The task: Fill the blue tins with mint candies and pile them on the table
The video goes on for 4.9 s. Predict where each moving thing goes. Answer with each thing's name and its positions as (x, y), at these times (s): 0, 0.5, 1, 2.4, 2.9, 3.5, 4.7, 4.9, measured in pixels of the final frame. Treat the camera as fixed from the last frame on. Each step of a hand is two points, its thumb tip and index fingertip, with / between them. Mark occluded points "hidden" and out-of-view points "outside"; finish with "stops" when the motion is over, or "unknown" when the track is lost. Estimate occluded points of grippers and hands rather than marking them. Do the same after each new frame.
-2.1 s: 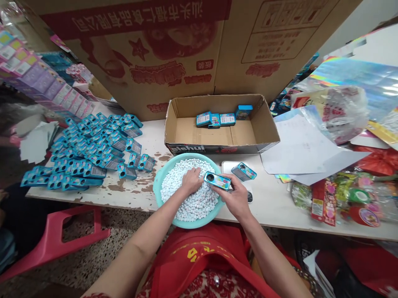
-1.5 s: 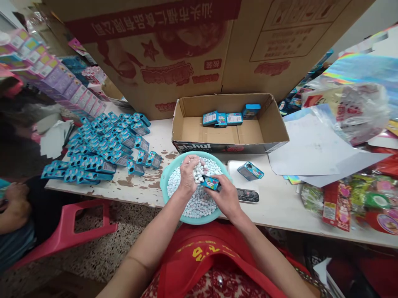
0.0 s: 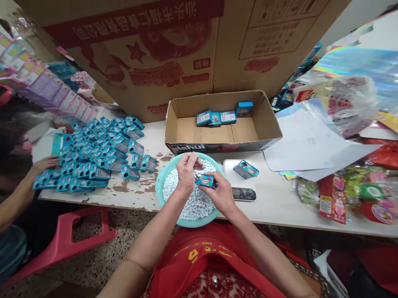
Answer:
blue candy tin: (205, 180) (211, 176) (218, 179) (219, 181) (216, 187) (211, 186) (138, 182) (134, 174)
blue candy tin: (246, 170) (246, 170) (246, 170) (246, 170) (246, 170) (246, 170) (248, 169) (215, 155)
left hand: (195, 152)/(197, 159) (206, 156)/(205, 157) (196, 171)/(197, 170) (216, 183)/(214, 174) (200, 165)/(204, 172) (191, 165)/(192, 169) (135, 185)/(135, 185) (133, 178)/(132, 178)
right hand: (200, 183)/(204, 174) (208, 181)/(211, 172) (215, 184)/(220, 176) (224, 189)/(231, 173) (216, 194)/(219, 184) (209, 194)/(215, 182) (241, 171)/(250, 170) (208, 160)/(216, 153)

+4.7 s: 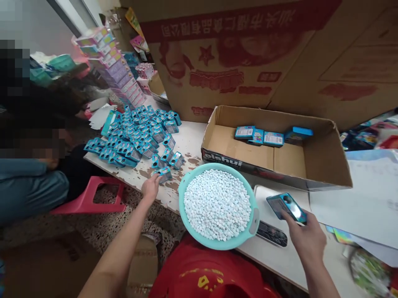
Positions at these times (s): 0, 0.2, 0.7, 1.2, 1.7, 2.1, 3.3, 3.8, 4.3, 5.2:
blue candy tin: (164, 174) (162, 166) stops
blue candy tin: (289, 208) (259, 180) (180, 143) (184, 145) stops
blue candy tin: (244, 132) (244, 132) (244, 132) (242, 132) (269, 142) (250, 199) (238, 205) (230, 201) (230, 198) (229, 194)
left hand: (160, 176)/(159, 176) (160, 169)/(159, 168) (196, 194)/(200, 194) (210, 187)/(207, 180) (217, 183)/(216, 185) (212, 178)/(211, 180) (217, 170)/(218, 178) (225, 172)/(222, 177) (231, 169)/(226, 173) (232, 168)/(227, 170)
right hand: (281, 208)/(292, 211) (251, 184)/(262, 178) (180, 145)/(182, 140) (239, 130)/(243, 125) (263, 143)/(263, 142) (253, 197)/(254, 190) (233, 211)/(240, 202) (223, 205)/(230, 198) (226, 202)/(232, 195) (224, 196)/(230, 189)

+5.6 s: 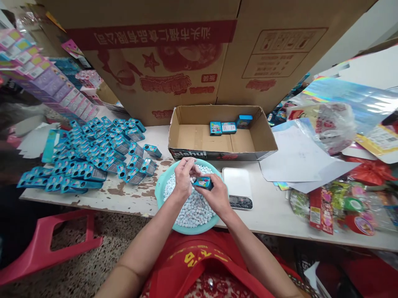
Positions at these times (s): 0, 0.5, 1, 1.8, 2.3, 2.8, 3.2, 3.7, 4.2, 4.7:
blue candy tin: (202, 182) (221, 190) (216, 191) (203, 191) (204, 190) (207, 190) (209, 187) (231, 184) (238, 178) (238, 178)
left hand: (194, 159)/(196, 162) (201, 174)/(200, 173) (193, 177)/(191, 182) (190, 166)/(189, 173) (192, 164)/(190, 170) (196, 162)/(195, 167) (197, 162)/(196, 168) (186, 163)/(186, 168) (196, 181)/(189, 178) (193, 185)/(192, 184)
right hand: (197, 186)/(201, 178) (214, 192)/(221, 183) (212, 194)/(219, 185) (201, 195)/(202, 188) (200, 193)/(203, 187) (203, 193)/(207, 186) (204, 193)/(207, 185) (228, 186)/(233, 179) (242, 163)/(251, 154) (210, 140)/(209, 128)

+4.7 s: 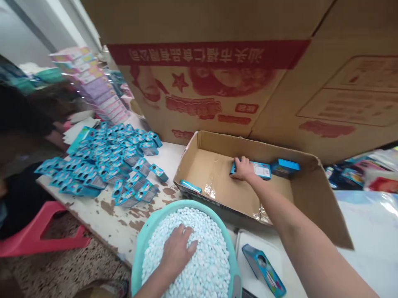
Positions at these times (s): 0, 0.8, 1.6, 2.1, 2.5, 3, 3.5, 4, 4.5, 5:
blue candy tin: (237, 169) (237, 189) outside (207, 285) (204, 277) (203, 274) (206, 278) (213, 295) outside outside
left hand: (193, 241)/(193, 235) (194, 238)/(193, 230) (191, 228)/(191, 235) (191, 239)/(189, 240) (197, 238)/(193, 238) (200, 241)/(195, 240) (204, 243)/(201, 243) (188, 236)/(195, 251) (207, 255)/(201, 255) (208, 239)/(204, 244)
right hand: (233, 178)/(235, 163) (235, 186)/(245, 177) outside/(246, 295) (191, 288)/(204, 271) (190, 283)/(203, 266) (190, 279)/(203, 264) (193, 282)/(205, 268) outside/(217, 284) outside outside

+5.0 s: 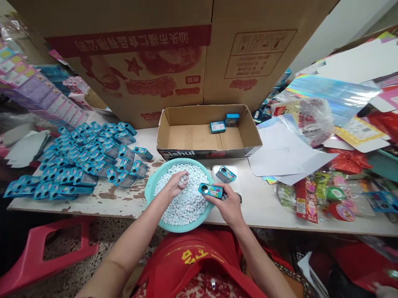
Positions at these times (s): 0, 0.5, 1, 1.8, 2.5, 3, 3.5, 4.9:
blue candy tin: (226, 175) (226, 175) (228, 174) (226, 173) (161, 178) (133, 186) hidden (132, 181)
blue candy tin: (211, 190) (212, 191) (242, 198) (257, 196) (229, 181) (229, 181) (229, 181) (190, 190)
left hand: (189, 170)/(188, 175) (193, 174)/(194, 175) (227, 168)/(224, 170) (223, 173)/(221, 175) (152, 185)/(153, 183) (129, 191)/(129, 190) unknown
right hand: (206, 195)/(213, 186) (208, 195)/(214, 186) (240, 200)/(246, 193) (256, 193)/(263, 191) (232, 183)/(243, 178) (238, 187)/(247, 184) (241, 189)/(245, 188) (188, 192)/(188, 184)

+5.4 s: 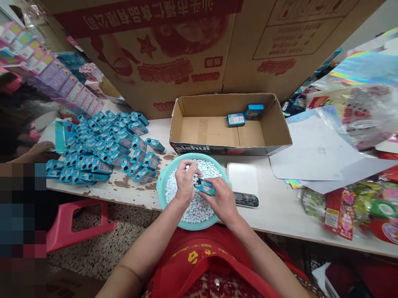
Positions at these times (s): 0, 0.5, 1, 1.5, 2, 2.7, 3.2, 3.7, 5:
blue candy tin: (205, 187) (203, 186) (251, 176) stops
blue candy tin: (236, 120) (236, 120) (236, 120) (237, 118) (237, 119) (203, 201) (262, 224) (271, 217) (285, 218)
left hand: (197, 161)/(195, 166) (191, 158)/(189, 164) (200, 160)/(201, 158) (233, 124)/(234, 113) (236, 131)/(238, 115) (206, 200)/(205, 198) (215, 175)/(211, 175) (193, 162)/(191, 169) (247, 142)/(244, 154)
right hand: (200, 191)/(203, 181) (201, 191)/(204, 180) (248, 176)/(254, 172) (278, 195)/(284, 191) (288, 182)/(294, 176) (204, 210)/(208, 196) (256, 224)/(263, 221) (266, 215)/(272, 216) (281, 214)/(284, 217)

